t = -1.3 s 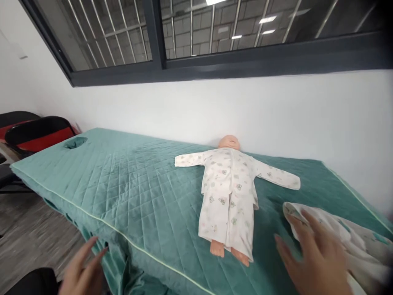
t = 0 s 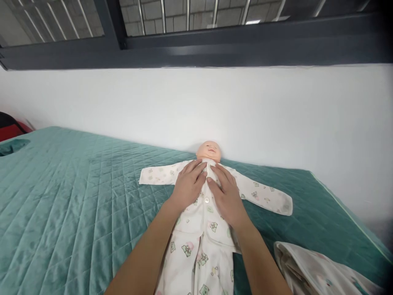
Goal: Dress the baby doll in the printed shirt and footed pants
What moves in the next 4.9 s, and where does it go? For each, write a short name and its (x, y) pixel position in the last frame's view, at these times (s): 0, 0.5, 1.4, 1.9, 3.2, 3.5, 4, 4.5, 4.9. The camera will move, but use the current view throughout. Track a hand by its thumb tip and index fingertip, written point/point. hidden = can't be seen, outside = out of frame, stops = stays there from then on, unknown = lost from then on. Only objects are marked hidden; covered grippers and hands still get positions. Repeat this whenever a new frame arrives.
left hand: (204, 172)/(208, 164) (204, 172)/(208, 163) (204, 173)/(211, 167) (203, 177)/(209, 175) (206, 182)/(208, 179) (206, 180)/(210, 177) (207, 179)/(210, 177) (208, 182)/(215, 181) (203, 189)/(203, 189)
right hand: (210, 177)/(209, 166) (207, 176)/(207, 167) (209, 176)/(213, 167) (215, 188)/(211, 180) (213, 190)/(209, 183) (213, 190)/(209, 184) (214, 190)/(208, 182) (221, 188)/(224, 181) (221, 193)/(227, 192)

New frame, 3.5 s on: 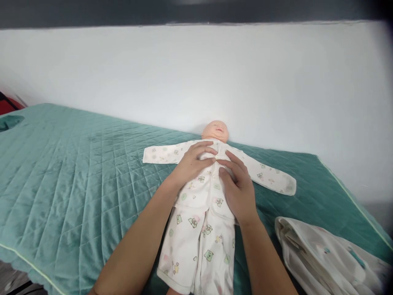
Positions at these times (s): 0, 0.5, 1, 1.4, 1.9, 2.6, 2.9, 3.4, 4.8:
left hand: (215, 158)/(219, 156) (216, 158)/(219, 156) (216, 160)/(224, 160) (212, 167)/(212, 168) (213, 180)/(212, 180) (210, 180)/(210, 180) (211, 179)/(210, 181) (209, 174)/(210, 180) (214, 181)/(210, 180)
right hand: (222, 169)/(217, 162) (223, 169)/(217, 161) (231, 167)/(234, 160) (231, 172)/(236, 171) (227, 176)/(233, 176) (222, 179)/(226, 181) (223, 179)/(225, 180) (223, 181)/(224, 181) (215, 182)/(216, 174)

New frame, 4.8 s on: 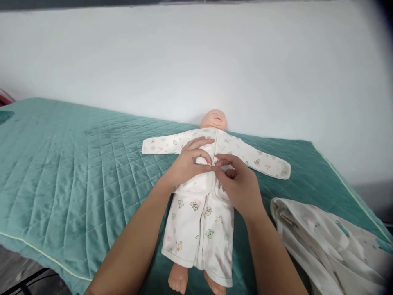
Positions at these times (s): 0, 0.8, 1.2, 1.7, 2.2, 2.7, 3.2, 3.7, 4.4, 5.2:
baby doll: (208, 166) (208, 166) (208, 166) (208, 166) (208, 166) (208, 166) (208, 166) (208, 166) (219, 162) (215, 167)
printed shirt: (211, 161) (209, 155) (209, 154) (210, 154) (210, 155) (210, 155) (207, 155) (208, 155) (185, 161) (184, 161)
left hand: (214, 167)/(210, 166) (175, 136)/(173, 140) (175, 139)/(179, 133) (177, 143)/(182, 133) (174, 142)/(178, 134) (172, 144)/(174, 136) (172, 143)/(174, 135) (173, 143)/(173, 138) (168, 144)/(173, 138) (169, 143)/(170, 132)
right hand: (214, 167)/(216, 159) (240, 154)/(242, 158) (246, 153)/(256, 143) (244, 141)/(239, 137) (251, 149)/(247, 143) (255, 154)/(254, 146) (228, 138)/(233, 122) (173, 144)/(177, 138) (192, 136)/(188, 132) (189, 137)/(187, 131)

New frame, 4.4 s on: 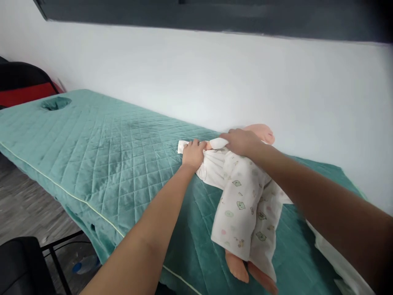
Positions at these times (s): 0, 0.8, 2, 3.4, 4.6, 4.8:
baby doll: (252, 172) (247, 176) (248, 177) (229, 167) (224, 169) (235, 170)
printed shirt: (215, 166) (217, 166) (281, 184) (285, 183) (296, 186) (300, 182)
printed pants: (248, 210) (248, 210) (248, 210) (248, 210) (248, 210) (239, 209)
left hand: (202, 148)/(205, 143) (203, 147)/(204, 138) (254, 147)/(261, 141) (270, 161)/(271, 159) (270, 165)/(269, 159) (259, 152)/(260, 149)
right hand: (226, 144)/(222, 140) (224, 145)/(221, 139) (284, 166)/(282, 163) (294, 170)/(288, 166) (296, 165)/(293, 158) (270, 162)/(267, 153)

